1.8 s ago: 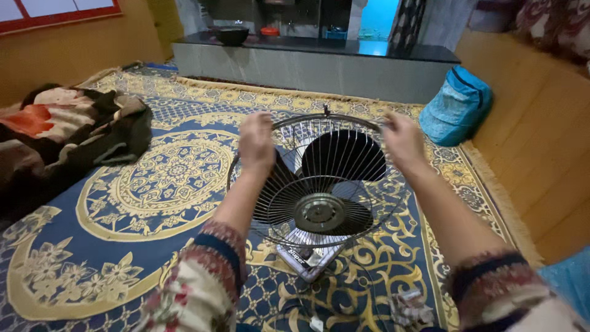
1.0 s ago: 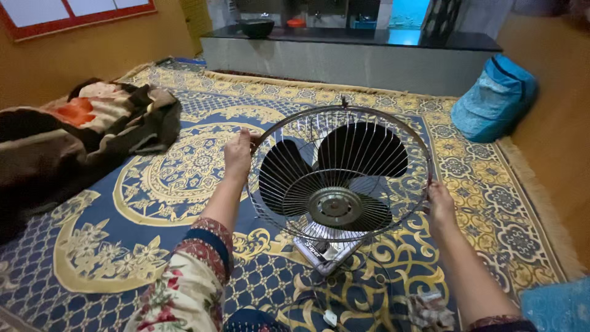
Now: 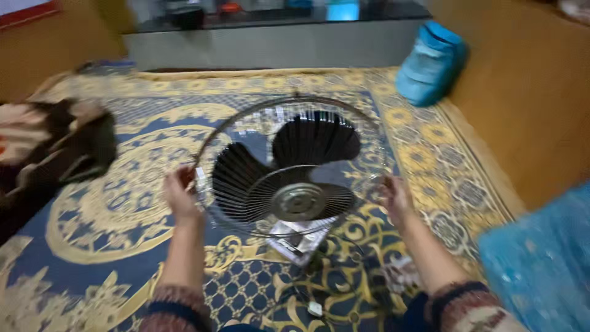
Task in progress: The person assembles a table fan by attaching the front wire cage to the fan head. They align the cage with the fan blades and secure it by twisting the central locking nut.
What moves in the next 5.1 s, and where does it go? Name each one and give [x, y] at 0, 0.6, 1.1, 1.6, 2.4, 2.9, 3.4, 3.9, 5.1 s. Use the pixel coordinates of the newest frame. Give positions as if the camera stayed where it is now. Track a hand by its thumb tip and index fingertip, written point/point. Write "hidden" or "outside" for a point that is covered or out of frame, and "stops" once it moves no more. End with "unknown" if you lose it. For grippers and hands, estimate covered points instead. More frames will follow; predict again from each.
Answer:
round front wire fan cage: [295, 173] [290, 173] [293, 173] [289, 174] [289, 177] [300, 171] [301, 200] [315, 205] [308, 190]
left hand: [167, 172]/[187, 168] [189, 193]/[192, 186] [185, 184]/[202, 187] [186, 185]/[199, 180] [193, 204]/[201, 207] [187, 205]/[200, 207] [193, 216]/[210, 214] [213, 229]/[231, 244] [210, 183]/[226, 201]
right hand: [395, 176]/[384, 175] [398, 168]/[386, 164] [388, 142]/[381, 129] [377, 136]/[379, 143] [389, 158]/[388, 151] [379, 158]/[376, 159] [374, 175]/[372, 175] [387, 163]/[386, 164] [373, 131]/[373, 135]

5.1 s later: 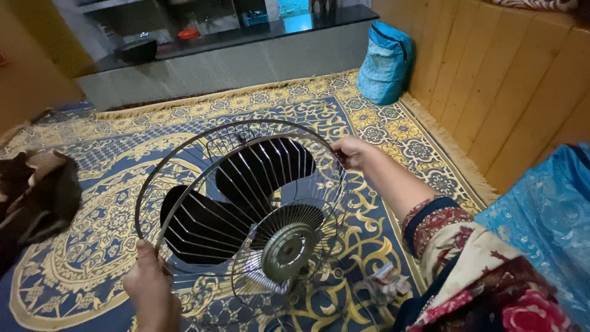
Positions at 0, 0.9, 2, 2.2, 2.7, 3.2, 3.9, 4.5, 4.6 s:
round front wire fan cage: [263, 224] outside outside outside outside outside [241, 277] [242, 252] [241, 246]
left hand: [138, 242]/[162, 258] outside outside outside outside outside outside [116, 330]/[142, 313] [115, 324]/[141, 306]
right hand: [329, 147]/[329, 151] [385, 231]/[382, 238] outside/[361, 330] outside/[359, 330] outside/[355, 331] [370, 296]/[363, 295] [380, 233]/[375, 238] [353, 204]/[347, 214] [353, 201]/[348, 212]

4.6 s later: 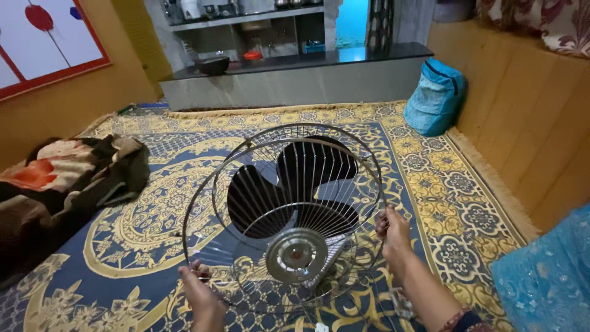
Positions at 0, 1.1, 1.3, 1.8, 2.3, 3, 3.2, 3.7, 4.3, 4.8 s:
round front wire fan cage: [288, 229] [300, 221] [301, 225] [306, 261] [315, 305] [316, 308] [316, 309] stops
left hand: [181, 271]/[200, 263] [189, 251]/[206, 247] [185, 254]/[204, 254] [177, 281]/[198, 283] [177, 292]/[204, 305] [179, 293]/[204, 308] [180, 294]/[204, 310] [175, 295]/[200, 311] [184, 296]/[209, 313] [185, 293]/[210, 310]
right hand: [391, 208]/[384, 217] [400, 215]/[392, 218] [400, 220]/[390, 223] [405, 232]/[397, 234] [414, 242]/[398, 254] [417, 246]/[397, 256] [416, 246]/[397, 257] [414, 246]/[394, 254] [409, 248]/[390, 255] [409, 248]/[389, 254]

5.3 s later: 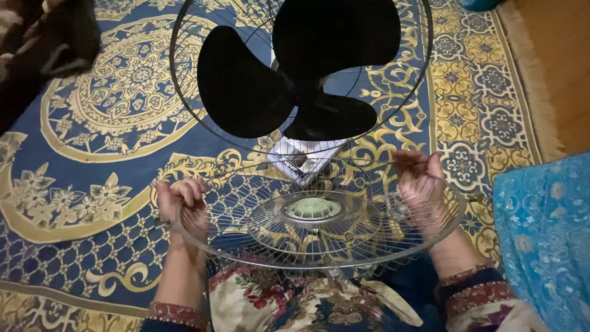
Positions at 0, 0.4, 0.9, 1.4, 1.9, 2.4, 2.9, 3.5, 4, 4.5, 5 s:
round front wire fan cage: [314, 214] [312, 212] [312, 211] [312, 207] [313, 154] [313, 112] [312, 98] [305, 103] [311, 107] [309, 102] [311, 81]
left hand: [149, 185]/[185, 204] [144, 182]/[182, 200] [137, 177]/[177, 199] [127, 169]/[173, 188] [143, 134]/[169, 140] [141, 107]/[177, 115] [143, 98]/[180, 101] [141, 102]/[177, 111] [146, 107]/[185, 110] [147, 101]/[180, 111] [139, 94]/[177, 97]
right hand: [439, 152]/[410, 153] [436, 149]/[404, 153] [438, 148]/[409, 152] [440, 148]/[414, 150] [441, 137]/[423, 142] [435, 117]/[407, 112] [430, 103]/[413, 106] [425, 104]/[408, 108] [436, 106]/[421, 110] [430, 106]/[416, 108] [434, 89]/[408, 80]

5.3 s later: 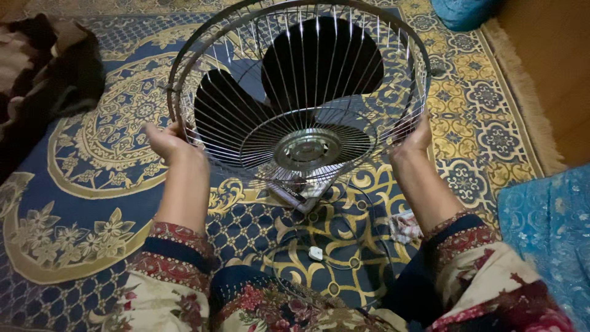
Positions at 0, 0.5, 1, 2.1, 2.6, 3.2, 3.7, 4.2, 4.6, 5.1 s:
round front wire fan cage: [302, 106] [301, 106] [299, 103] [305, 113] [305, 120] [314, 141] [313, 137] stops
left hand: [145, 128]/[183, 119] [145, 113]/[174, 116] [143, 105]/[173, 113] [173, 98]/[177, 93] [164, 103]/[186, 112] [160, 126]/[186, 144] [188, 133]/[166, 109] [184, 124]/[173, 118] [174, 106]/[179, 122] [179, 108]/[167, 95]
right hand: [428, 106]/[407, 103] [421, 116]/[403, 107] [416, 113]/[397, 103] [424, 106]/[404, 108] [430, 107]/[413, 113] [453, 130]/[433, 131] [441, 136]/[426, 133] [443, 133]/[420, 126] [443, 137]/[424, 138] [439, 136]/[418, 135]

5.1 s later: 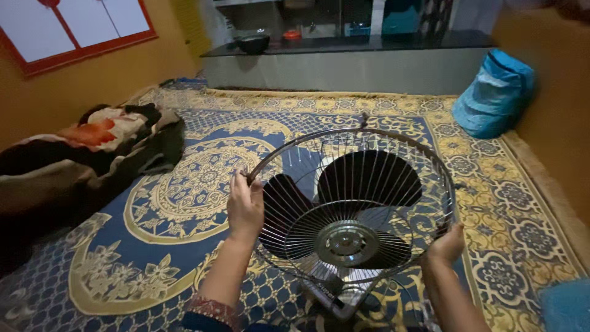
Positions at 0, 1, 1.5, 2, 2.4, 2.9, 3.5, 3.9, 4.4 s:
round front wire fan cage: [348, 212] [346, 208] [342, 208] [341, 210] [345, 208] [343, 209] [349, 223] [350, 227] [350, 228]
left hand: [259, 182]/[246, 172] [272, 199]/[232, 169] [262, 189]/[237, 167] [262, 199]/[241, 169] [260, 202]/[241, 179] [270, 162]/[258, 141] [310, 132]/[298, 156] [307, 133]/[296, 162] [311, 137]/[302, 157]
right hand: [464, 223]/[444, 220] [463, 215]/[445, 213] [455, 214]/[443, 212] [454, 208]/[443, 208] [458, 207]/[444, 209] [455, 208]/[443, 210] [461, 219]/[447, 218] [414, 147]/[411, 130] [336, 167]/[327, 135]

